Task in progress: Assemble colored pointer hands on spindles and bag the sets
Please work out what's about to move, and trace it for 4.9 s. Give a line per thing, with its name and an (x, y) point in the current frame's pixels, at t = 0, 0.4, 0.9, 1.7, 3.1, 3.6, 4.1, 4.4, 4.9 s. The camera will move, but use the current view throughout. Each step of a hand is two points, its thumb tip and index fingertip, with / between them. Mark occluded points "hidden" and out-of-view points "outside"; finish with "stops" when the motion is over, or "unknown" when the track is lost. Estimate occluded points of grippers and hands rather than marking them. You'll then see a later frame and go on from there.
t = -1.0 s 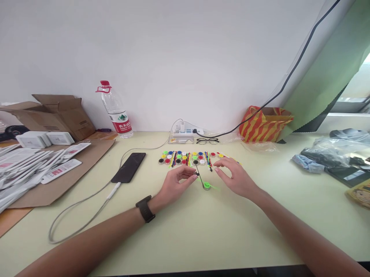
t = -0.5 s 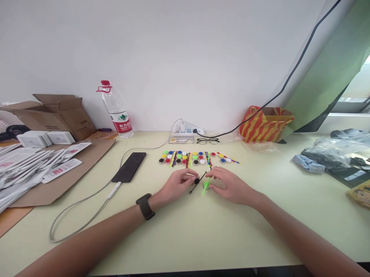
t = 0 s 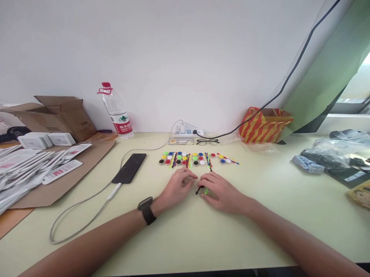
black pointer spinner: (200, 188) (229, 182) (251, 185) stops
green pointer spinner: (206, 191) (227, 187) (255, 182) stops
white round spindle base: (228, 161) (228, 161) (228, 161) hidden (198, 188) (197, 184) stops
white pointer hand: hidden hidden hidden hidden hidden (218, 157) (195, 178) (195, 183) (194, 185)
left hand: (195, 180)/(199, 181) (196, 184)/(198, 186) (196, 184)/(199, 185) (202, 196)/(209, 183) (199, 193)/(204, 184) (198, 188)/(199, 177) (199, 186)/(198, 171) (201, 186)/(201, 182) (200, 187)/(200, 186)
right hand: (205, 196)/(199, 191) (232, 190)/(231, 187) (234, 171)/(232, 161) (227, 167)/(223, 159) (226, 167)/(224, 160) (224, 161)/(221, 161) (200, 181)/(200, 181) (199, 181)/(199, 181) (199, 182)/(201, 176)

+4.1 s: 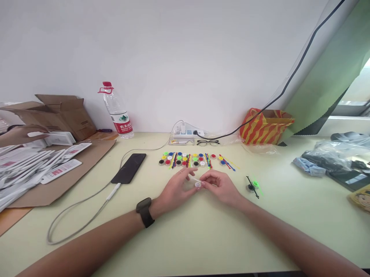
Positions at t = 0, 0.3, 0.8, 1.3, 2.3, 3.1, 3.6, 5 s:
blue round spindle base: (223, 162) (223, 162) (223, 162) (223, 162) (223, 162) (223, 162) (223, 162) (223, 178)
blue pointer hand: (228, 164) (228, 164) (228, 164) (228, 164) (228, 164) (228, 164) (228, 164) (229, 174)
left hand: (199, 187)/(198, 173) (201, 188)/(201, 184) (200, 188)/(200, 187) (201, 190)/(201, 190) (191, 179)/(192, 170) (187, 172)/(177, 181) (178, 171)/(183, 176) (180, 176)/(187, 178)
right hand: (200, 183)/(200, 183) (199, 182)/(199, 183) (199, 184)/(201, 177) (202, 183)/(202, 178) (211, 176)/(209, 181) (233, 166)/(228, 165) (235, 166)/(236, 168) (232, 172)/(233, 176)

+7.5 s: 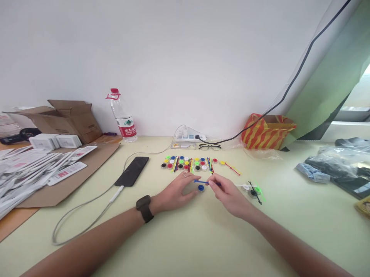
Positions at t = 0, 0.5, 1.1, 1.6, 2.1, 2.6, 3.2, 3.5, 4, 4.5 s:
blue round spindle base: (201, 188) (201, 187) (200, 185) (200, 185) (202, 191) (202, 191) (203, 201) stops
blue pointer hand: (202, 182) (202, 183) (201, 183) (200, 183) (202, 189) (202, 191) (203, 200) stops
left hand: (198, 194)/(204, 181) (196, 186)/(199, 184) (195, 184)/(198, 184) (194, 183)/(200, 184) (198, 190)/(200, 190) (195, 191)/(197, 192) (192, 175)/(195, 183) (191, 173)/(192, 181) (194, 178)/(194, 183) (195, 181)/(195, 186)
right hand: (210, 181)/(209, 188) (203, 184)/(204, 182) (205, 182)/(205, 183) (206, 182)/(207, 181) (211, 190)/(210, 188) (211, 192)/(211, 190) (213, 178)/(217, 187) (225, 164)/(235, 183) (234, 169)/(231, 169) (237, 172)/(238, 174)

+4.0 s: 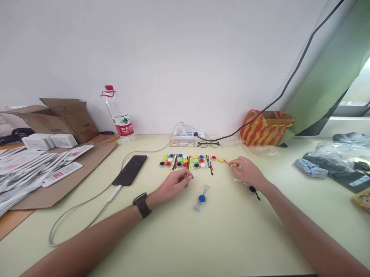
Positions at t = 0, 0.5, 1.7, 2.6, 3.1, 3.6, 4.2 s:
red round spindle base: (213, 157) (213, 157) (213, 157) (213, 157) (213, 157) (220, 167) (219, 168)
red pointer hand: (228, 162) (229, 164) (227, 156) (221, 159) (221, 160) (229, 172) (226, 165)
right hand: (233, 166)/(230, 166) (236, 169)/(237, 171) (230, 159)/(226, 157) (226, 166)/(221, 163) (225, 166)/(222, 166) (230, 159)/(244, 168) (229, 161)/(239, 170)

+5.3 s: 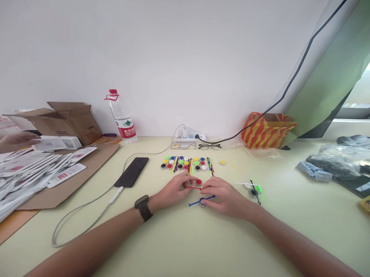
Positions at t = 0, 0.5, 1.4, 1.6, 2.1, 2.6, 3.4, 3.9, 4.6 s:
blue round spindle base: (202, 201) (216, 193) (237, 183) stops
blue pointer hand: (202, 200) (230, 177) (237, 181) stops
red round spindle base: (199, 182) (201, 188) stops
yellow pointer hand: (236, 168) (236, 168) (236, 168) (236, 168) (236, 168) (236, 168) (236, 168) (234, 166) (232, 161)
left hand: (195, 187)/(201, 183) (195, 187)/(201, 188) (196, 188)/(200, 189) (195, 190)/(200, 192) (197, 194)/(203, 195) (198, 198)/(206, 186) (189, 175)/(194, 170) (190, 176)/(193, 172) (190, 178)/(194, 174)
right hand: (205, 201)/(203, 200) (233, 176)/(237, 179) (210, 189)/(207, 193) (212, 192)/(207, 197) (211, 191)/(209, 197) (209, 185)/(208, 182) (238, 163)/(237, 164) (239, 169)/(237, 171) (237, 163)/(235, 164)

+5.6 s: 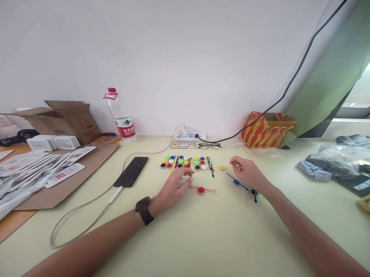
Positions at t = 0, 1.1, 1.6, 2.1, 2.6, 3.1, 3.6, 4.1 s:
red round spindle base: (201, 190) (201, 190) (201, 190) (211, 198) (223, 192) (237, 186) stops
red pointer hand: (202, 189) (202, 189) (202, 189) (210, 199) (227, 187) (238, 185) stops
yellow round spindle base: (223, 168) (205, 178) (200, 179) (199, 182) (202, 187) stops
yellow pointer hand: (230, 166) (214, 176) (207, 176) (216, 198) (231, 174) (200, 183) (202, 185) (202, 185)
left hand: (191, 179)/(195, 175) (192, 179)/(195, 176) (191, 186)/(201, 177) (195, 188)/(202, 181) (197, 193)/(206, 182) (196, 184)/(198, 181) stops
right hand: (236, 169)/(232, 166) (220, 178)/(212, 171) (218, 178)/(208, 176) (218, 201)/(216, 201) (227, 182)/(226, 183) (205, 184)/(202, 189) (206, 183)/(206, 178) (208, 183)/(208, 179)

